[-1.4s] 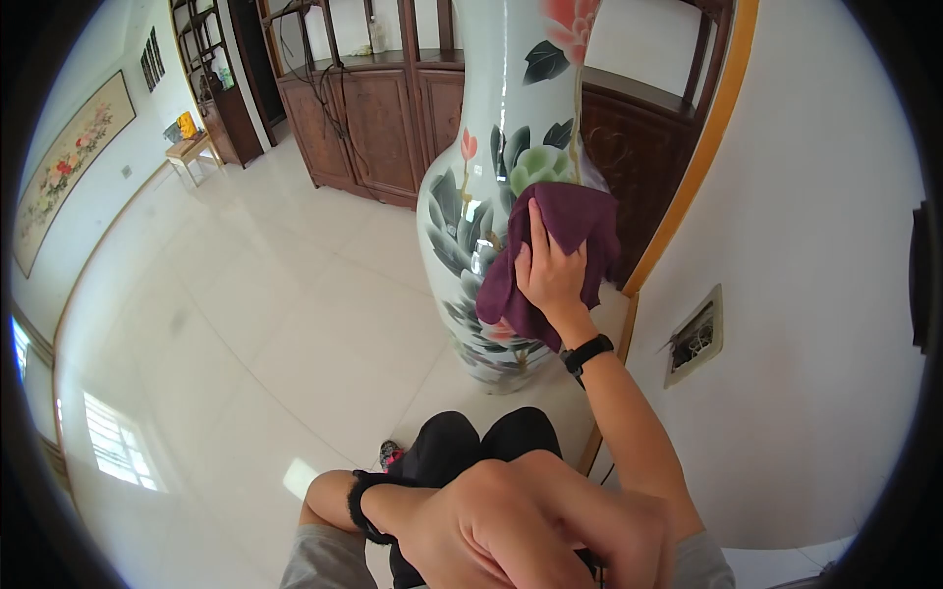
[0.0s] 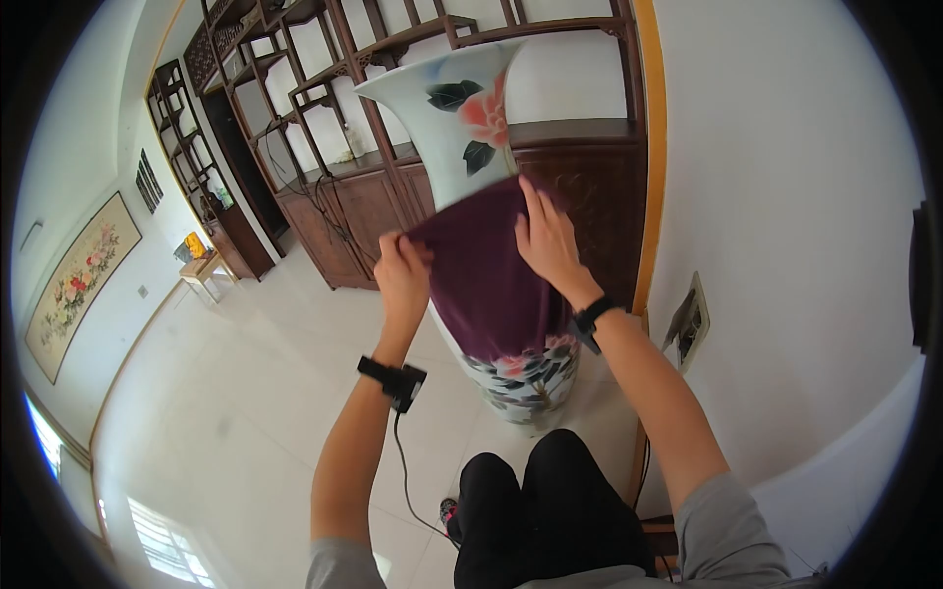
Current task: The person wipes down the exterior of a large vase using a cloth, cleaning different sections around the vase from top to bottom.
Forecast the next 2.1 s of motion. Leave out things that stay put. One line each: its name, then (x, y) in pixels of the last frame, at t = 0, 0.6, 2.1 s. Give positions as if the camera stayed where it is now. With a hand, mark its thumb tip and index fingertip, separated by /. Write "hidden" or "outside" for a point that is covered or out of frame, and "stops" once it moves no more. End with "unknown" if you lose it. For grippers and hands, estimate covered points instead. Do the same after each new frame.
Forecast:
left hand: (407, 238)/(405, 235) (473, 253)/(443, 232) (456, 279)/(441, 228)
right hand: (522, 218)/(526, 179) (501, 222)/(522, 192) (528, 212)/(531, 169)

